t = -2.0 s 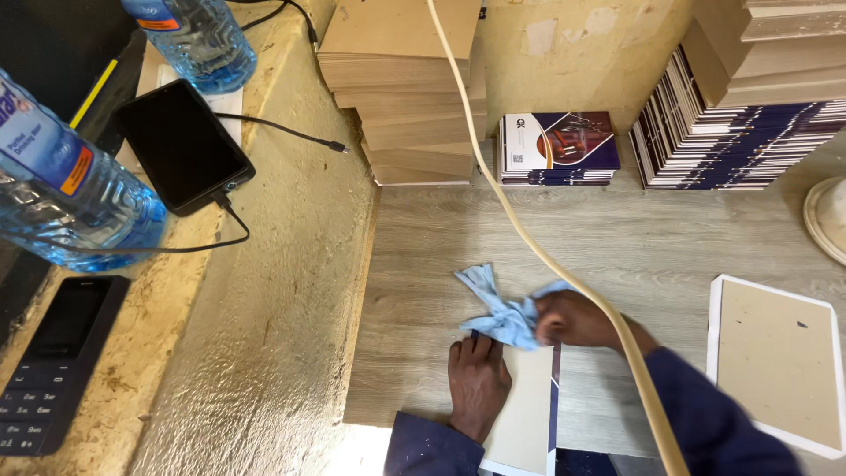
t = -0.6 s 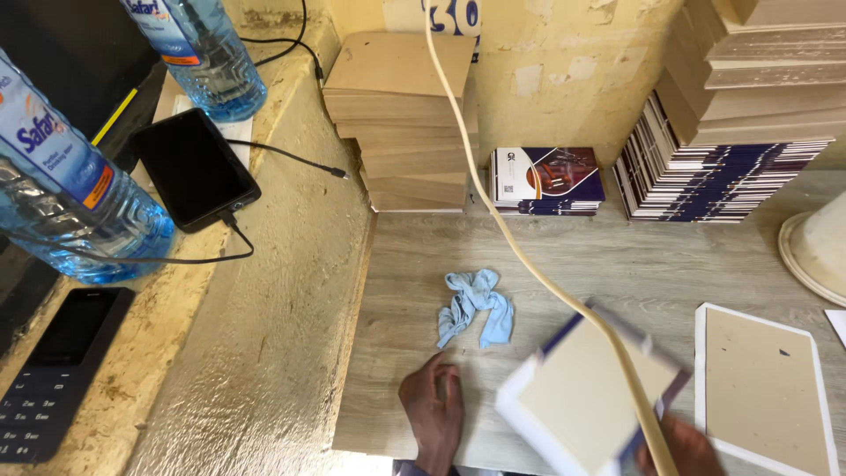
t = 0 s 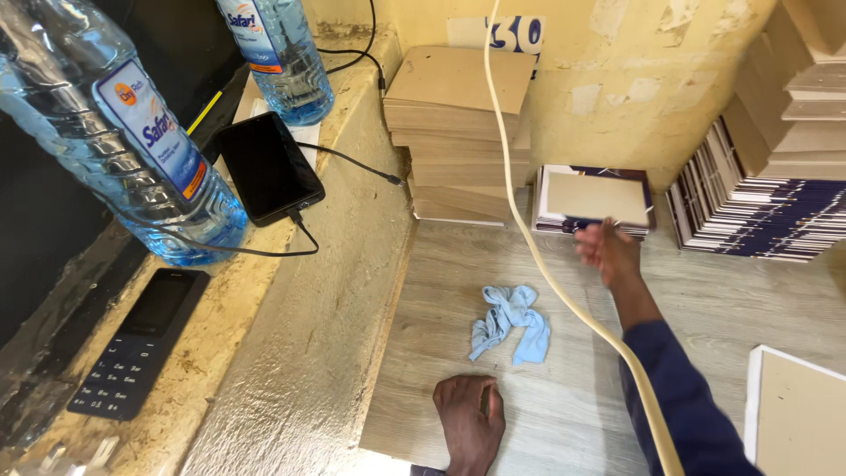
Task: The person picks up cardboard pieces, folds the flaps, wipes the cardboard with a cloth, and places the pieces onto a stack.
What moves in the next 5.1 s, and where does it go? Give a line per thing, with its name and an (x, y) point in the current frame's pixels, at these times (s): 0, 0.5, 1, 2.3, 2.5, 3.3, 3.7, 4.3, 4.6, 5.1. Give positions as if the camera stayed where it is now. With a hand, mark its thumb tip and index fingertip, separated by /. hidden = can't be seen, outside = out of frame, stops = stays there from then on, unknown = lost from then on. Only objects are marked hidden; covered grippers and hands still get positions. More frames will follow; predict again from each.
light blue cloth: (512, 321) (512, 321) (512, 321) (512, 321) (512, 321) (512, 321) (512, 321) (560, 342) (600, 344) (505, 312)
cardboard piece with navy cover paper and dark spot: (800, 416) (800, 416) outside (553, 434) (554, 438) (552, 434) (556, 441) (556, 439) (554, 433) (548, 438)
left hand: (496, 398)/(497, 393) outside outside (503, 388)/(497, 368) (515, 392)/(520, 367) (533, 414)/(532, 376) (532, 412)/(541, 379) (533, 417)/(533, 378) (533, 413)/(530, 376) (552, 443)/(539, 451)
right hand: (607, 220)/(590, 239) outside outside (578, 393)/(600, 392) (538, 406)/(558, 375) (547, 415)/(575, 389) (547, 374)/(560, 391) (560, 393)/(564, 398) (594, 404)/(597, 403) (501, 358)/(495, 350)

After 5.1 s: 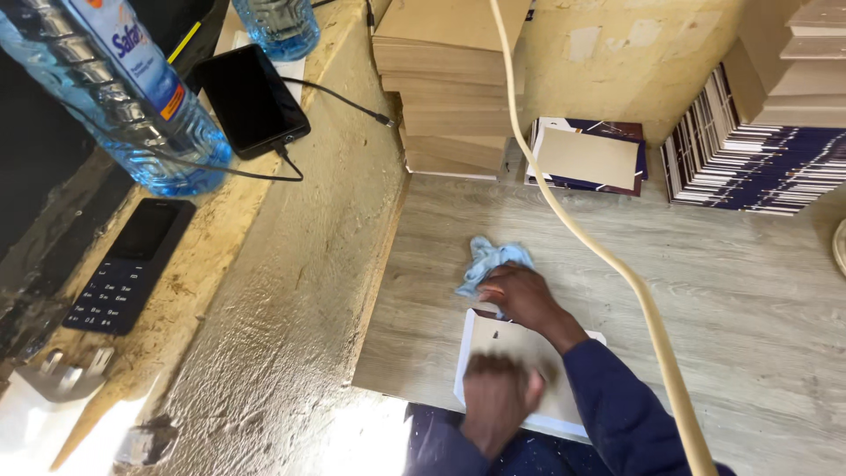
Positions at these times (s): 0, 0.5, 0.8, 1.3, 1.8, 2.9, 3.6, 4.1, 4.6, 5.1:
light blue cloth: (493, 262) (514, 212) (514, 212) (514, 212) (514, 212) (507, 210) (531, 267) (496, 257) (490, 248) (490, 248)
cardboard piece with navy cover paper and dark spot: (529, 374) (557, 409) (540, 426) (535, 364) (538, 361) (544, 363) (542, 362) (538, 361) (545, 427) (555, 407)
left hand: (534, 383)/(522, 391) (524, 429)/(516, 421) (520, 413)/(509, 409) (490, 329)/(484, 317) (507, 342)/(517, 338) (525, 348)/(533, 317) (526, 352)/(530, 317) (533, 359)/(528, 346) (536, 464)/(530, 442) (507, 370)/(507, 357)
right hand: (489, 307)/(483, 300) (602, 392)/(598, 317) (601, 400)/(600, 404) (583, 344)/(579, 333) (527, 337)/(528, 328) (512, 248)/(498, 227) (557, 329)/(548, 334) (489, 314)/(491, 314) (546, 367)/(548, 373) (585, 354)/(586, 343)

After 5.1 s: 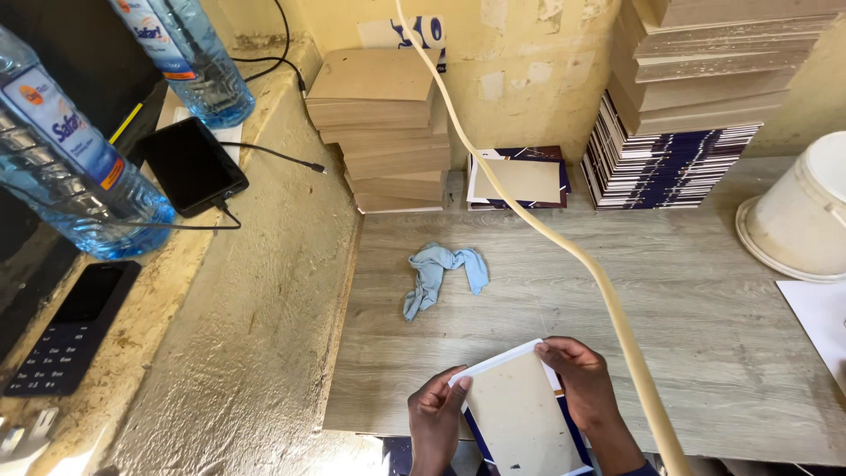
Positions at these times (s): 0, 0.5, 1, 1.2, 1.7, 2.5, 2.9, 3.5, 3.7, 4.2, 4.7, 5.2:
light blue cloth: (442, 274) (442, 274) (442, 274) (442, 274) (442, 274) (442, 274) (439, 271) (452, 284) (473, 291) (434, 273) stops
cardboard piece with navy cover paper and dark spot: (521, 416) (512, 418) (514, 418) (505, 417) (514, 417) (501, 403) (502, 402) (502, 399) (501, 401) (497, 401) (507, 432) (504, 419)
left hand: (470, 386)/(470, 375) (463, 380)/(462, 373) (466, 387)/(476, 373) (452, 373)/(449, 362) (468, 375)/(483, 376) (470, 351)/(474, 344) (482, 362)/(477, 336) (480, 370)/(477, 342) (480, 369)/(476, 346) (522, 465)/(528, 473) outside/(502, 453) (456, 390)/(465, 404)
right hand: (541, 360)/(542, 350) (547, 362)/(537, 356) (554, 359)/(557, 374) (544, 364)/(546, 379) (562, 363)/(568, 376) (504, 360)/(515, 344) (479, 303)/(468, 294) (498, 344)/(493, 350) (550, 340)/(537, 355) (435, 375)/(414, 345) (515, 409)/(512, 387) (530, 362)/(526, 359)

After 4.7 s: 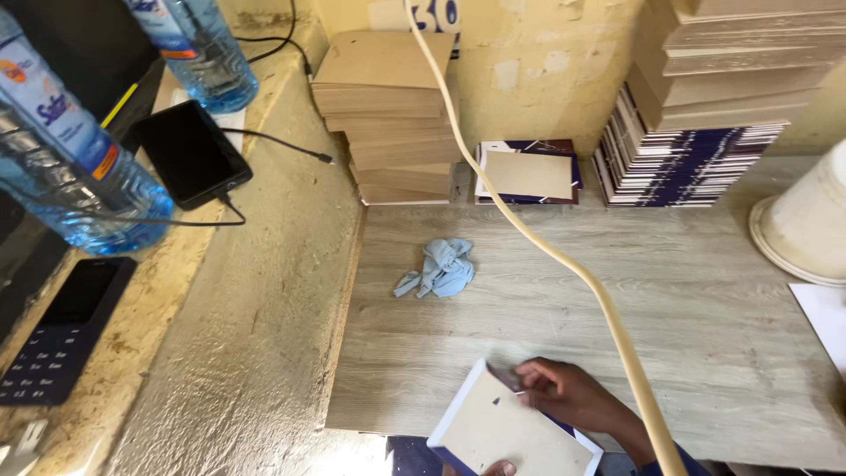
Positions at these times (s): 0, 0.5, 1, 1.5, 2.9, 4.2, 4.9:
cardboard piece with navy cover paper and dark spot: (513, 431) (511, 418) (502, 423) (520, 421) (517, 404) (503, 384) (500, 390)
left hand: outside/(507, 452) (462, 388)/(470, 402) (453, 387)/(460, 385) (470, 389)/(477, 378) (468, 365)/(466, 349) (466, 334)/(473, 325) (493, 364)/(489, 333)
right hand: (521, 408)/(517, 384) (538, 361)/(534, 357) (538, 366)/(532, 373) (555, 355)/(555, 369) (564, 354)/(566, 369) (501, 346)/(518, 326) (462, 297)/(449, 285)

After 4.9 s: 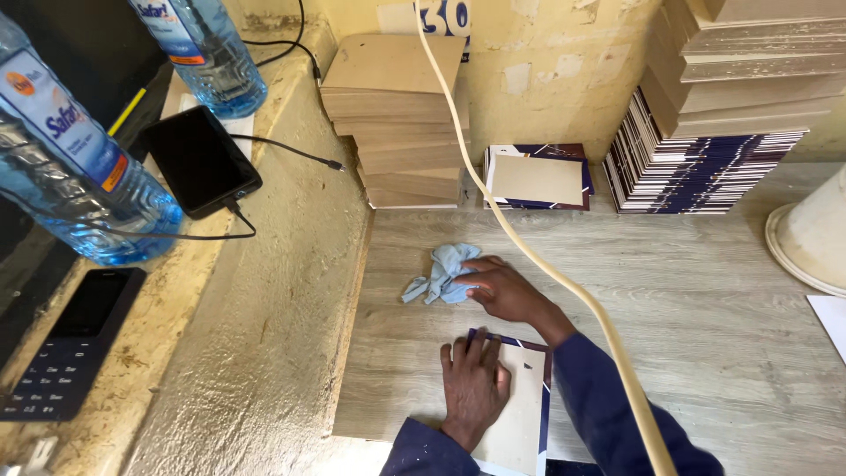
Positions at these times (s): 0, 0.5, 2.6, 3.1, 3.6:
light blue cloth: (444, 274) (488, 301) (441, 275) stops
cardboard piece with navy cover paper and dark spot: (508, 402) (509, 403) hidden (539, 169) (536, 167)
left hand: (501, 374)/(497, 344) (501, 371)/(494, 345) (530, 218)/(534, 183) (498, 225)/(480, 198) (502, 220)/(486, 200)
right hand: (469, 306)/(456, 294) (520, 349)/(518, 357) unknown

